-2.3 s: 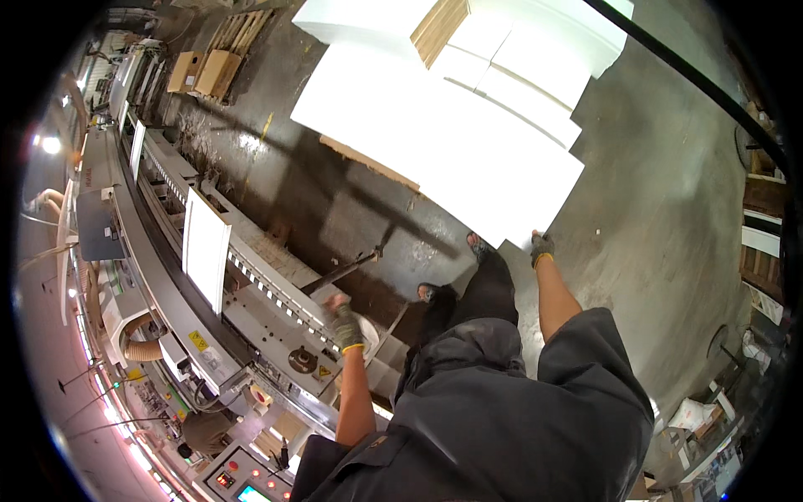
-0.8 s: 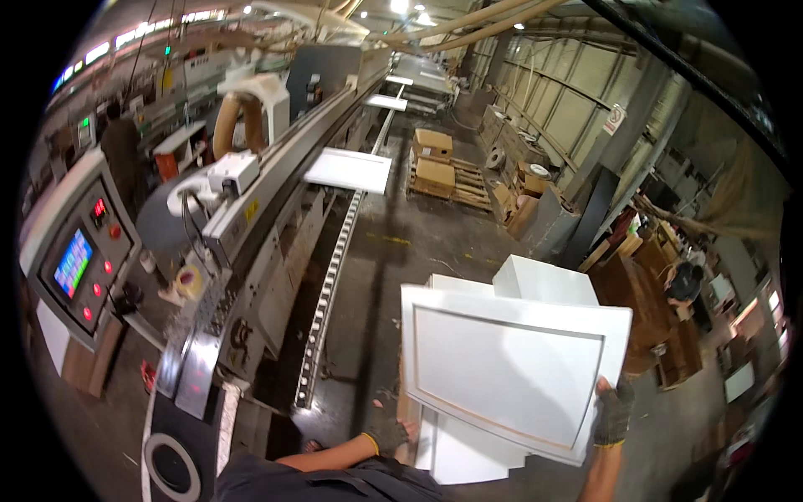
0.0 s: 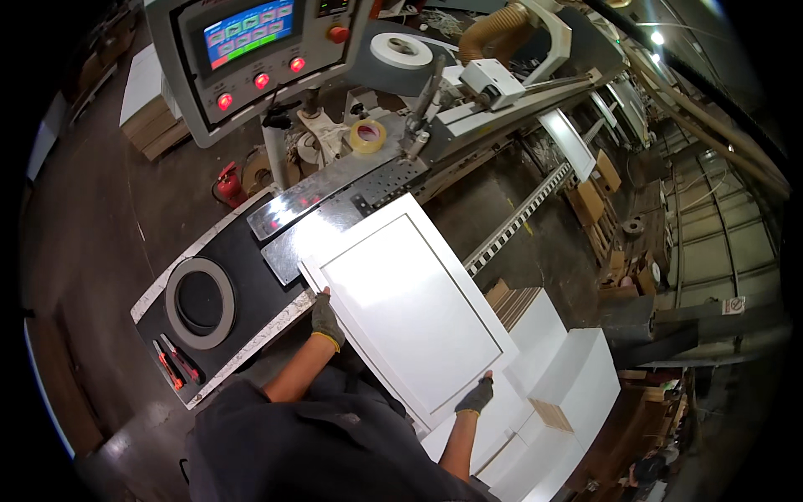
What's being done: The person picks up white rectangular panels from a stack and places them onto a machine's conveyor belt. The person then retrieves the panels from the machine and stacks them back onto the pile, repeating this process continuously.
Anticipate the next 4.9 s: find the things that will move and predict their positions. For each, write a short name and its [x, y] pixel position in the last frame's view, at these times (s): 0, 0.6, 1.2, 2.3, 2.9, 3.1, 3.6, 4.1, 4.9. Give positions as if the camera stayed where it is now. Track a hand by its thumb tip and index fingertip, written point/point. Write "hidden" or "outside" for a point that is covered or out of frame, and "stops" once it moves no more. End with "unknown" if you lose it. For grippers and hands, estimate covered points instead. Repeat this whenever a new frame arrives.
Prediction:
white cabinet door panel: [408, 307] [392, 289] [405, 269] [582, 177] stops
white cabinet door panel: [489, 424] [489, 424] [489, 424] [489, 424] [489, 424] [489, 424] [499, 436] [488, 433] [540, 452]
left hand: [328, 288]/[340, 287] [330, 286]/[333, 288] [344, 271]/[352, 274] [428, 271]/[416, 260] [423, 316]/[412, 299] [418, 309]/[409, 284] [402, 292]/[389, 274] [410, 298]/[399, 271] [460, 414]/[452, 419]
right hand: [490, 372]/[479, 371] [475, 337]/[465, 337] [484, 326]/[476, 335] [427, 374]/[428, 377] [401, 423]/[394, 430] [425, 425]/[414, 431] [420, 437]/[400, 447] [412, 443]/[401, 438] [456, 457]/[475, 454]

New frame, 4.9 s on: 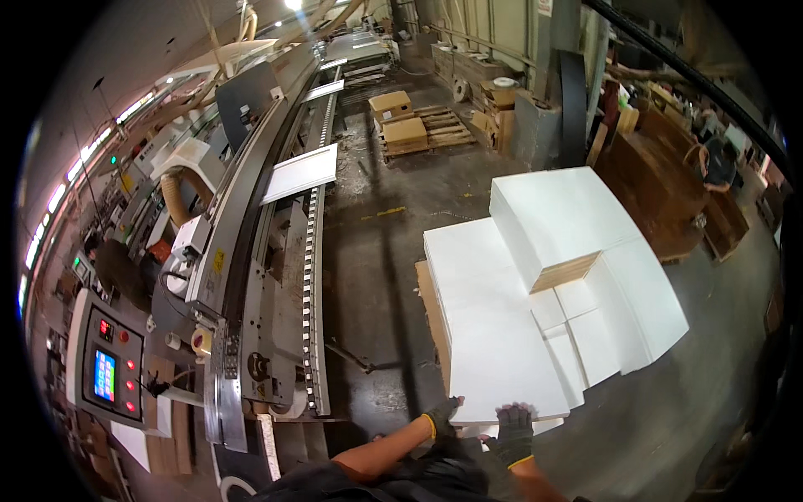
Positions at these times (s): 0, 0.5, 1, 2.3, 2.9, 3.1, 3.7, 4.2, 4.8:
white cabinet door panel: [504, 364] [498, 316] [446, 312] [307, 390] [294, 364] [295, 351] [289, 175] stops
white cabinet door panel: hidden [502, 363] [502, 363] [502, 363] [502, 363] [502, 363] [502, 363] [502, 363] [513, 384]
left hand: [462, 396]/[466, 404] [429, 322]/[451, 327] [346, 384]/[368, 366] [269, 430]/[284, 433] [260, 407]/[274, 406] [257, 395]/[271, 393] [274, 346]/[284, 348] [324, 374]/[316, 371] [306, 369]/[303, 370]
right hand: [485, 434]/[499, 413] [522, 300]/[536, 285] [572, 312]/[563, 313] [365, 355]/[372, 365] [354, 330]/[364, 341] [349, 319]/[358, 330] [419, 407]/[423, 408] [476, 452]/[476, 459] [499, 438]/[501, 449]

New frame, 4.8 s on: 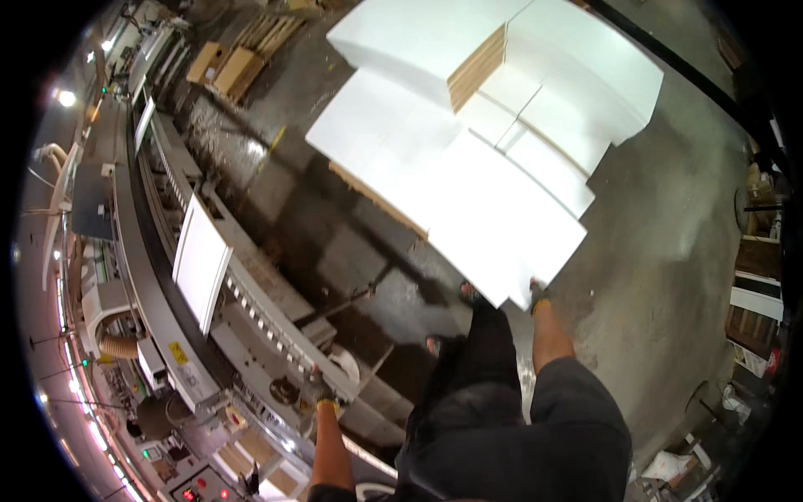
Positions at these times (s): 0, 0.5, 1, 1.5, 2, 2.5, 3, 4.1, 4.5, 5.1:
white cabinet door panel: [506, 220] [505, 223] [478, 236] [436, 182] [391, 178] [357, 347] [346, 360] [291, 342] [279, 303] [159, 227]
left hand: [311, 364]/[312, 364] [349, 344]/[325, 348] [458, 293]/[467, 291] [349, 253]/[382, 239] [365, 338]/[382, 311] [343, 428]/[349, 413] [335, 436]/[342, 421] [294, 404]/[300, 390] [268, 383]/[275, 371] [312, 379]/[326, 368]
right hand: [530, 277]/[541, 284] [537, 285]/[534, 289] [500, 328]/[501, 311] [440, 207]/[439, 179] [530, 79]/[511, 53] [398, 266]/[417, 276] [336, 326]/[355, 317] [286, 299]/[304, 287] [392, 297]/[407, 293] [524, 286]/[529, 295]

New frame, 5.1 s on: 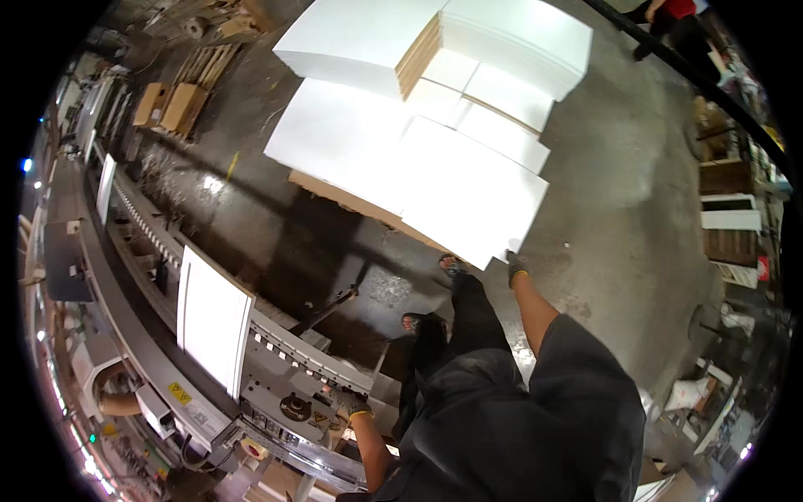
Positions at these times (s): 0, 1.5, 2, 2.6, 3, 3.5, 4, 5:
white cabinet door panel: [474, 195] [368, 163] [355, 230] [364, 351] [353, 372] [350, 371] [314, 353] [132, 239]
left hand: [322, 386]/[333, 373] [339, 248]/[375, 251] [329, 355]/[334, 321] [366, 428]/[367, 411] [364, 447]/[364, 427] [361, 443]/[364, 429] [322, 423]/[327, 406] [335, 355]/[327, 357]
right hand: [505, 246]/[511, 255] [384, 140]/[382, 105] [473, 172]/[476, 170] [393, 271]/[416, 279] [348, 321]/[366, 321] [346, 318]/[365, 309] [313, 308]/[330, 296] [541, 312]/[540, 314]

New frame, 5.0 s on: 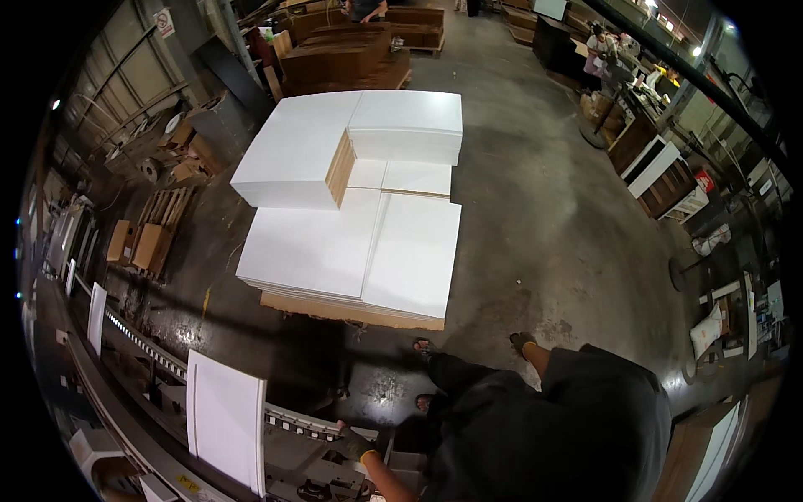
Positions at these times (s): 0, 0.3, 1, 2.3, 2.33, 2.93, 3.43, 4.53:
left hand: [332, 427]/[326, 435] [334, 435]/[320, 451] [345, 424]/[330, 439] [435, 320]/[432, 323] [438, 318]/[436, 321] [436, 285]/[435, 287] [444, 208]/[450, 209] [445, 184]/[448, 179]
right hand: [508, 334]/[509, 338] [488, 325]/[489, 331] [432, 256]/[442, 263] [529, 294]/[527, 289] [530, 291]/[528, 288] [542, 226]/[540, 230] [514, 156]/[513, 162] [459, 120]/[459, 129]

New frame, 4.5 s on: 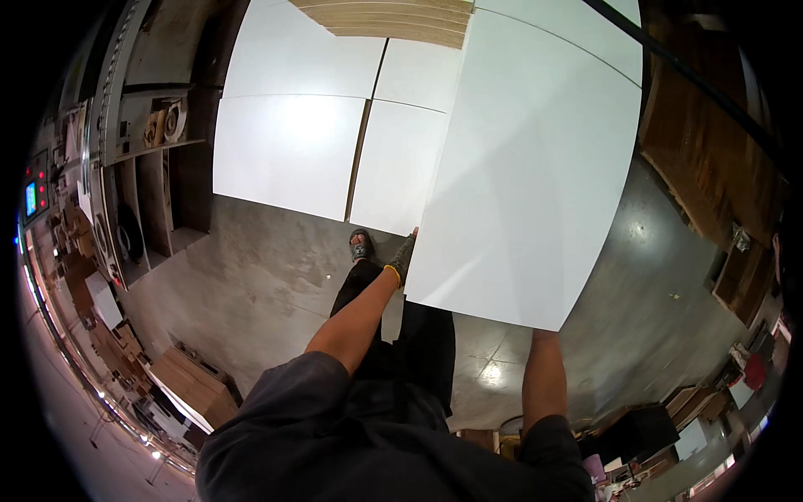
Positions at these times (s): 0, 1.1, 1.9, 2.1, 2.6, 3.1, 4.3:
bundle of white panels: [527, 176] [378, 218] [269, 188] [257, 177] [204, 145] [184, 115] [468, 161]
left hand: [411, 227]/[433, 234] [317, 200]/[332, 205] [265, 152]/[278, 165] [253, 137]/[265, 151] [230, 109]/[240, 116] [208, 72]/[219, 90] [100, 173]/[114, 175]
right hand: [561, 290]/[547, 283] [423, 300]/[413, 293] [328, 264]/[320, 258] [306, 263]/[300, 255] [251, 225]/[248, 215] [232, 216]/[229, 206] [217, 178]/[219, 150]

